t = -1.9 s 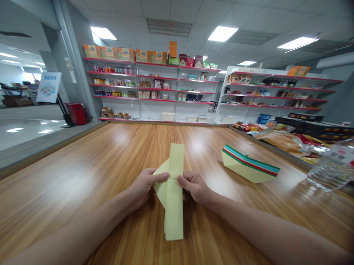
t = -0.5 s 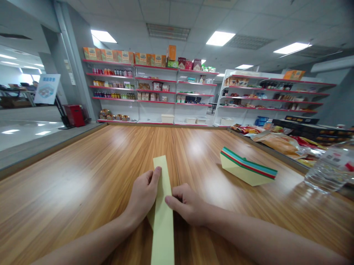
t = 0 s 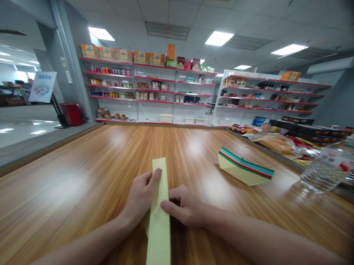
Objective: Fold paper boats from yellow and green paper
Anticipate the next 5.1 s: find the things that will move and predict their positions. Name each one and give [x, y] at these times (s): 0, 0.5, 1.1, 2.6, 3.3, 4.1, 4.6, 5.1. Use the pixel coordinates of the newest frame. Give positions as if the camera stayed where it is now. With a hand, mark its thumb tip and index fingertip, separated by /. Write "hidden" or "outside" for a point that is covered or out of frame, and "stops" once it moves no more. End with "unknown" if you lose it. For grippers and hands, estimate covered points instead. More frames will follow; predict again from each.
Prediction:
folded yellow paper: [158, 205] [160, 218] [162, 218] [159, 220] [159, 220] [160, 218] [159, 215] [157, 206]
left hand: [161, 172]/[155, 188] [169, 179]/[166, 196] [172, 183]/[169, 198] [170, 182]/[167, 198] [170, 181]/[167, 198] [170, 182]/[167, 197] [167, 178]/[164, 192] [160, 171]/[155, 187]
right hand: [162, 205]/[173, 213] [172, 175]/[175, 196] [176, 172]/[178, 190] [176, 170]/[178, 188] [176, 170]/[178, 189] [176, 170]/[177, 189] [171, 176]/[175, 195] [164, 193]/[170, 208]

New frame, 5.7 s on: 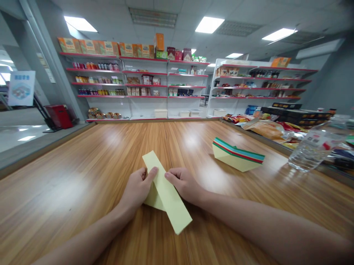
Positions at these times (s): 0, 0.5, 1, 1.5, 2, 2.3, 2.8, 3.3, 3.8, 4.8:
folded yellow paper: [163, 190] [159, 187] [161, 186] [160, 187] [152, 192] [152, 194] [146, 185] [145, 176] [145, 179] [164, 188]
left hand: [157, 168]/[154, 178] [153, 165]/[153, 174] [157, 168]/[155, 171] [156, 167]/[155, 173] [149, 163]/[147, 178] [145, 161]/[145, 180] [136, 160]/[138, 175] [134, 158]/[140, 167] [134, 158]/[139, 170] [170, 186]/[166, 159]
right hand: [164, 174]/[172, 186] [163, 178]/[172, 189] [164, 176]/[172, 187] [164, 176]/[172, 187] [158, 196]/[167, 199] [159, 200]/[165, 203] [159, 197]/[173, 203] [163, 183]/[172, 192] [159, 189]/[168, 198] [166, 172]/[174, 184]

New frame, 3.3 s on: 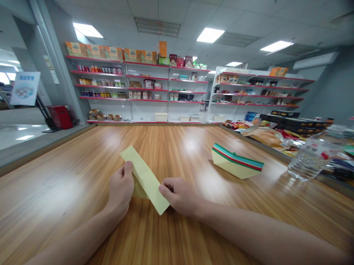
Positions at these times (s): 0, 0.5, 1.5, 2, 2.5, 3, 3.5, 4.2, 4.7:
folded yellow paper: [143, 180] [143, 182] [162, 193] [160, 195] [161, 198] [159, 184] [159, 187] [160, 193] [159, 192]
left hand: [132, 161]/[138, 170] [133, 161]/[137, 173] [168, 190]/[164, 163] [169, 196]/[163, 165] [167, 204]/[168, 168] [163, 178]/[164, 178] [162, 177]/[165, 178] [168, 186]/[170, 180] [163, 181]/[159, 169]
right hand: [160, 188]/[169, 197] [156, 194]/[165, 203] [164, 176]/[172, 189] [161, 182]/[168, 193] [166, 172]/[169, 189] [166, 169]/[166, 179] [165, 173]/[165, 179] [172, 162]/[171, 174] [173, 161]/[171, 163]

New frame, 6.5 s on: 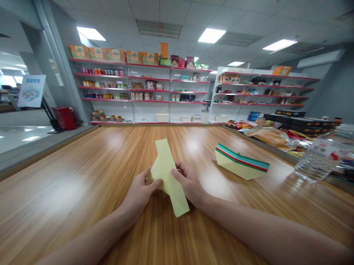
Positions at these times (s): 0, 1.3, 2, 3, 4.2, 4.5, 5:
folded yellow paper: [166, 175] [164, 184] [166, 195] [164, 205] [168, 197] [170, 204] [167, 194]
left hand: [163, 178]/[162, 168] [158, 178]/[164, 164] [159, 192]/[166, 177] unknown
right hand: [172, 169]/[170, 171] [171, 179]/[161, 165] [175, 188]/[167, 159] [170, 191]/[164, 184] [169, 170]/[171, 181] [169, 178]/[174, 188] [169, 174]/[168, 182]

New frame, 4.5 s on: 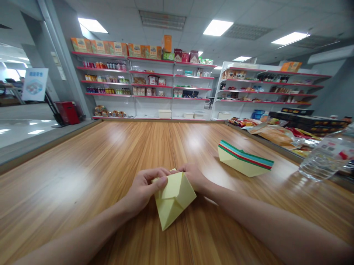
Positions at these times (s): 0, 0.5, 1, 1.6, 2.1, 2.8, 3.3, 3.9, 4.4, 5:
folded yellow paper: [173, 197] [170, 187] [171, 190] [174, 196] [173, 200] [170, 195] [170, 196] [171, 198] [170, 202] [170, 187]
left hand: [165, 175]/[169, 183] [167, 175]/[168, 161] [167, 177]/[175, 164] [170, 180]/[181, 175] [170, 182]/[179, 167] [167, 175]/[170, 162] [169, 176]/[170, 163] [169, 178]/[171, 165] [168, 174]/[172, 171] [168, 172]/[172, 167]
right hand: [171, 172]/[176, 182] [173, 168]/[171, 176] [172, 170]/[176, 181] [171, 173]/[172, 182] [169, 175]/[179, 182] [173, 170]/[174, 179] [175, 168]/[175, 179] [173, 172]/[170, 170] [173, 174]/[169, 172] [177, 165]/[175, 165]

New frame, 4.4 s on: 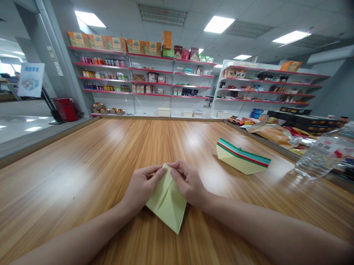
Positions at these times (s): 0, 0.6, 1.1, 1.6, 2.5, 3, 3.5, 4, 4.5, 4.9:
folded yellow paper: [168, 198] [168, 184] [166, 188] [161, 179] [157, 178] [161, 168] [168, 166] [164, 164] [162, 162] [167, 170]
left hand: [166, 170]/[170, 168] [166, 169]/[171, 164] [165, 171]/[168, 169] [153, 158]/[152, 171] [148, 154]/[153, 168] [154, 158]/[155, 156] [167, 175]/[168, 168] [162, 167]/[163, 164] [161, 166]/[162, 163] [167, 173]/[167, 172]
right hand: [171, 170]/[167, 169] [175, 162]/[174, 162] [170, 167]/[173, 175] [165, 174]/[163, 173] [160, 185]/[162, 197] [169, 167]/[170, 174] [175, 158]/[171, 161] [171, 166]/[167, 166] [170, 166]/[170, 171] [177, 158]/[173, 165]

